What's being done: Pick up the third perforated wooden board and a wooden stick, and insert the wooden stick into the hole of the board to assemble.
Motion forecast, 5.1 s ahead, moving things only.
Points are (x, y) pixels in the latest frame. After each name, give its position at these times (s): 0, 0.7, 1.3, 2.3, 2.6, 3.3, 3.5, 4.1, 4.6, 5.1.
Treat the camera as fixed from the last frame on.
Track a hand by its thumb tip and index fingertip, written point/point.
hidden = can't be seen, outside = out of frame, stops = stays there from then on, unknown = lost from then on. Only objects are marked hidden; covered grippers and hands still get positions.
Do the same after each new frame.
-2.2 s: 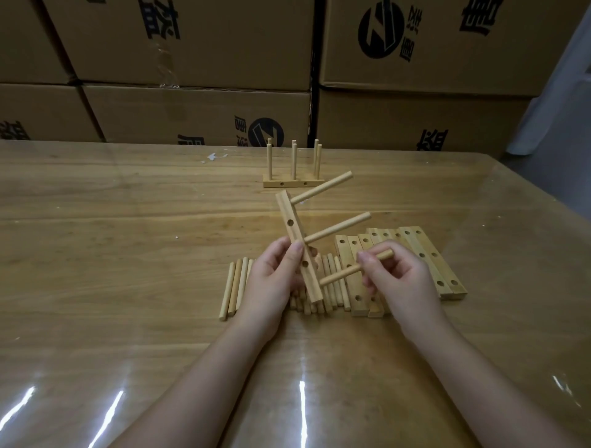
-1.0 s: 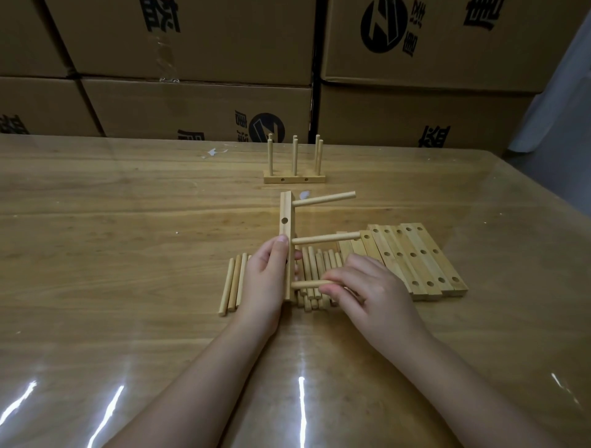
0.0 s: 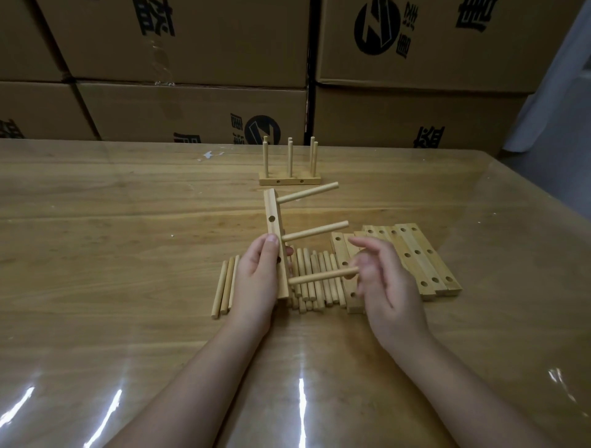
wooden board with pegs: (276, 244) (284, 250) (290, 253) (296, 255) (282, 245) (310, 242) (322, 238) (326, 246) (332, 254) (346, 253)
wooden stick: (323, 275) (319, 294) (305, 301) (300, 303) (327, 282) (271, 197) (281, 197) (288, 200) (298, 206) (308, 214)
left hand: (274, 234)/(296, 246) (281, 241)/(296, 245) (285, 240)/(299, 253) (295, 245)/(309, 251) (281, 236)/(296, 240) (291, 238)/(297, 231) (286, 237)/(295, 229) (286, 243)/(292, 228) (292, 247)/(293, 232) (308, 258)/(302, 233)
right hand: (360, 259)/(347, 240) (322, 287)/(318, 290) (303, 302)/(316, 309) (299, 295)/(303, 301) (333, 267)/(340, 241) (361, 249)/(360, 237) (373, 240)/(370, 231) (377, 237)/(366, 222) (375, 238)/(359, 241) (387, 233)/(373, 227)

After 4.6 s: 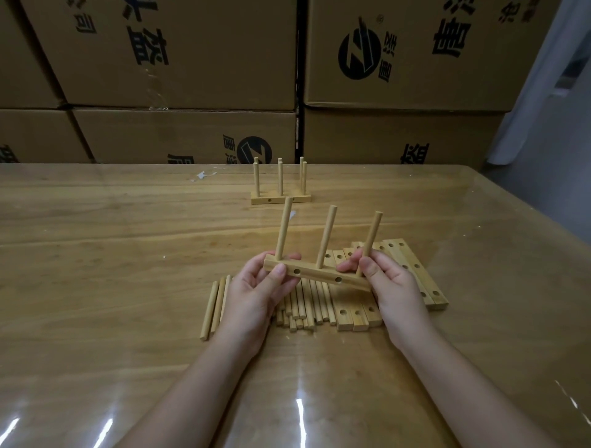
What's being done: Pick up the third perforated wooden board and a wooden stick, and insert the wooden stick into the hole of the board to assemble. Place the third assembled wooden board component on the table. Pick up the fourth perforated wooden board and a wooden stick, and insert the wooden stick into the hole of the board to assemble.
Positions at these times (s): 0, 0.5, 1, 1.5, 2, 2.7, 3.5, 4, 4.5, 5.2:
wooden board with pegs: (318, 273) (332, 273) (312, 253) (285, 222) (282, 204) stops
wooden stick: (284, 228) (293, 236) (275, 220) (256, 202) (257, 185) stops
perforated wooden board: (420, 272) (420, 272) (420, 272) (420, 272) (420, 272) (420, 272) (420, 272) (406, 249) (411, 261) (336, 266)
left hand: (281, 267)/(282, 251) (297, 276)/(290, 253) (267, 260)/(269, 238) (254, 226)/(251, 215) (257, 207)/(252, 200) (252, 215)/(251, 211) (299, 278)/(304, 271) (295, 274)/(304, 276) (296, 274)/(303, 273) (318, 277)/(323, 272)
right hand: (361, 256)/(345, 259) (372, 250)/(359, 245) (367, 256)/(359, 241) (346, 269)/(342, 280) (346, 267)/(341, 281) (350, 266)/(344, 281) (344, 276)/(340, 290) (395, 267)/(404, 249) (403, 267)/(417, 249) (331, 276)/(342, 275)

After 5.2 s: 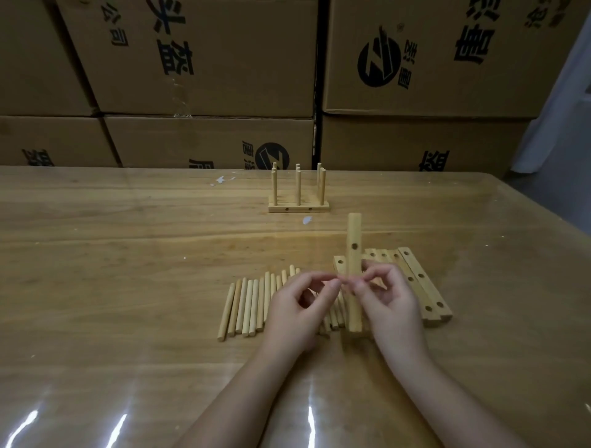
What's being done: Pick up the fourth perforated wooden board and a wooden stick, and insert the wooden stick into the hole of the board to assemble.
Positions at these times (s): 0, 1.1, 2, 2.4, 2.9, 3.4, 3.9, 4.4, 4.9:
perforated wooden board: (355, 272) (295, 277) (299, 279) (300, 279) (305, 275) (315, 280) (318, 277) (321, 277) (323, 280)
wooden stick: hidden hidden hidden hidden (351, 278) (359, 259) (366, 257) (372, 254) (375, 255)
left hand: (336, 283)/(341, 277) (282, 259)/(303, 281) (286, 263)/(307, 285) (286, 264)/(308, 285) (302, 265)/(320, 279) (321, 272)/(328, 254) (326, 279)/(331, 259) (332, 284)/(325, 255) (334, 288)/(325, 259)
right hand: (349, 281)/(360, 281) (308, 330)/(305, 290) (313, 328)/(314, 314) (325, 315)/(316, 313) (354, 279)/(362, 280) (367, 270)/(359, 259) (371, 268)/(365, 252) (382, 264)/(374, 246) (387, 265)/(379, 248)

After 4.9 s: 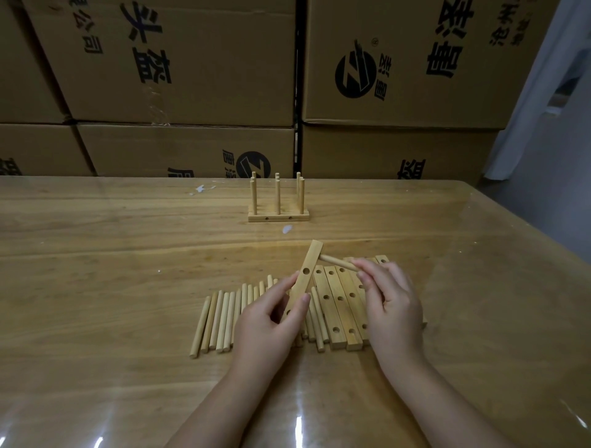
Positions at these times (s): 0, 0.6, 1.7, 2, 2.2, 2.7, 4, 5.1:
perforated wooden board: (298, 292) (299, 294) (305, 292) (308, 295) (308, 295) (311, 300) (260, 275) (288, 280)
wooden stick: (350, 265) (350, 269) (348, 271) (349, 274) (350, 277) (354, 282) (240, 219) (314, 224)
left hand: (309, 299)/(300, 270) (309, 302)/(301, 273) (311, 302)/(308, 267) (323, 301)/(315, 269) (322, 302)/(314, 274) (319, 310)/(312, 281) (250, 269)/(264, 270) (293, 285)/(296, 270)
right hand: (362, 275)/(354, 258) (363, 273)/(354, 260) (351, 276)/(348, 272) (351, 276)/(347, 283) (352, 277)/(346, 289) (354, 273)/(353, 306) (289, 351)/(277, 317) (325, 291)/(318, 277)

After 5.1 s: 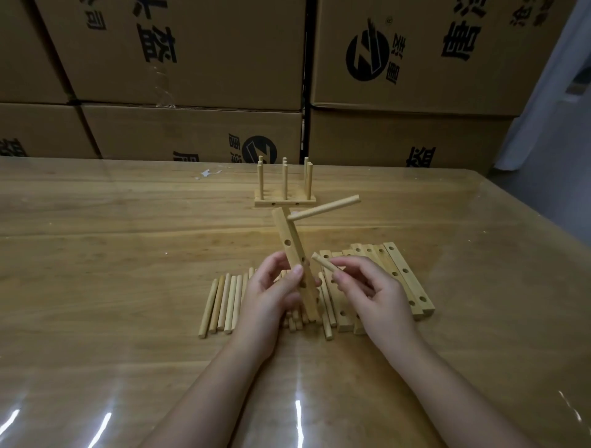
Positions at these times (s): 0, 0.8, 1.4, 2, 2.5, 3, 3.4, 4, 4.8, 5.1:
perforated wooden board: (296, 264) (308, 270) (314, 274) (314, 276) (315, 278) (314, 275) (305, 270) (308, 275) stops
wooden stick: (324, 208) (341, 218) (351, 223) (351, 224) (353, 228) (354, 227) (339, 217) (365, 248) (366, 250) (357, 240)
wooden stick: (338, 272) (342, 269) (346, 269) (346, 271) (346, 274) (346, 273) (345, 259) (346, 288) (347, 293) (340, 283)
left hand: (302, 268)/(305, 254) (310, 280)/(305, 261) (316, 286)/(309, 262) (316, 288)/(312, 265) (317, 290)/(318, 269) (318, 287)/(318, 266) (309, 270)/(314, 265) (307, 273)/(319, 254) (312, 276)/(321, 258) (307, 270)/(317, 257)
right hand: (334, 275)/(327, 261) (342, 271)/(336, 261) (345, 267)/(339, 261) (345, 269)/(340, 262) (343, 271)/(338, 264) (341, 268)/(337, 260) (378, 250)/(376, 231) (380, 251)/(368, 239) (378, 251)/(368, 241) (384, 251)/(377, 227)

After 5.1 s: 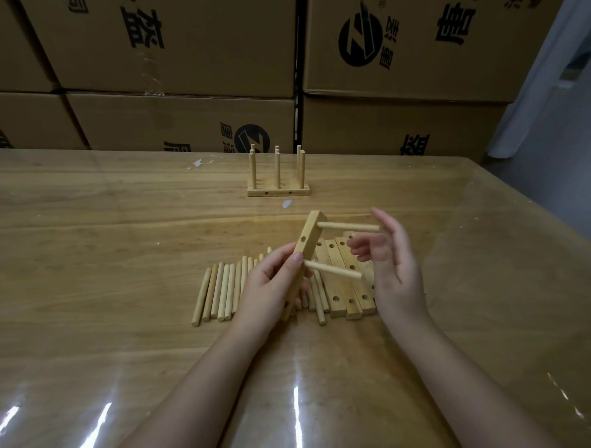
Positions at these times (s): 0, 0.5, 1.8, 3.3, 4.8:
perforated wooden board: (299, 262) (271, 253) (262, 239) (267, 242) (280, 244)
wooden stick: (349, 226) (288, 191) (240, 177) (251, 180) (285, 187)
wooden stick: (332, 269) (287, 235) (275, 206) (286, 210) (313, 224)
wooden stick: (317, 299) (317, 299) (324, 254) (329, 269) (339, 259)
left hand: (299, 256)/(309, 243) (265, 240)/(279, 236) (259, 238)/(269, 232) (268, 241)/(274, 235) (282, 248)/(280, 236)
right hand: (375, 236)/(369, 212) (306, 337)/(304, 258) (347, 249)/(333, 248) (320, 270)/(310, 256) (337, 266)/(319, 259)

